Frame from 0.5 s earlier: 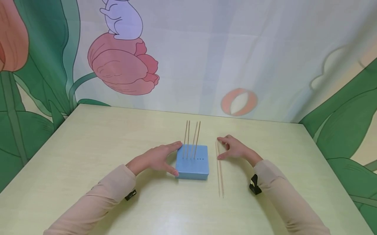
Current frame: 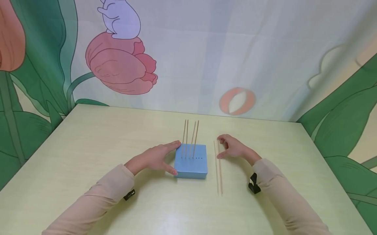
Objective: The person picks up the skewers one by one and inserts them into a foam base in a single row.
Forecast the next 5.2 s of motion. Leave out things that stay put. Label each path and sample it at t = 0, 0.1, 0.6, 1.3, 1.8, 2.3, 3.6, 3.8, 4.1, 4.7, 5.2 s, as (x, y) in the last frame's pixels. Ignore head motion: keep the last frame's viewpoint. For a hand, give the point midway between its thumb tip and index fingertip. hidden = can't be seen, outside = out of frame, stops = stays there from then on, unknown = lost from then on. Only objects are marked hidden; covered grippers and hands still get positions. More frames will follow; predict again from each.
thin wooden skewer: (220, 167) (221, 167) (223, 165) (225, 143) (223, 136) (214, 130) (201, 139) stops
right hand: (215, 145) (216, 145) (218, 138) (221, 134) (219, 133) (211, 129) (199, 136) (198, 137) (198, 137) (212, 138) (217, 142)

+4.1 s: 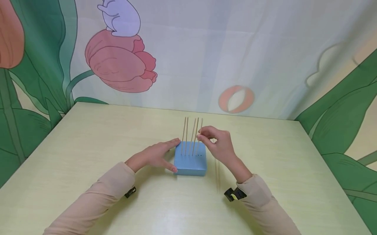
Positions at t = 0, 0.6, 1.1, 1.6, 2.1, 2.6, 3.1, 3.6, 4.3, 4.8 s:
thin wooden skewer: (219, 165) (219, 165) (219, 165) (219, 165) (219, 165) (219, 165) (220, 164) (225, 161) (227, 134) (216, 135)
right hand: (197, 134) (211, 136) (217, 139) (216, 142) (215, 144) (216, 145) (218, 142) (226, 128) (223, 125) (218, 123)

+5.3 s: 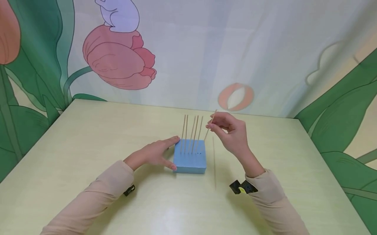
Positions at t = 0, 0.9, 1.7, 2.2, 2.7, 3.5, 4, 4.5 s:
thin wooden skewer: (209, 127) (203, 134) stops
right hand: (208, 123) (201, 128) (203, 133) (208, 137) (211, 140) (211, 141) (212, 141) (213, 136)

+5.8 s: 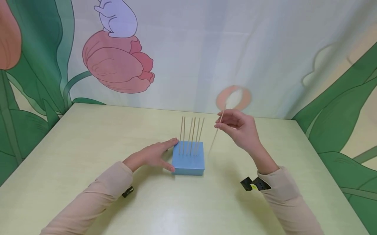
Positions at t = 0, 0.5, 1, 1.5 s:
thin wooden skewer: (218, 129) (208, 130) (205, 133) (203, 136)
right hand: (215, 121) (205, 125) (203, 127) (201, 129)

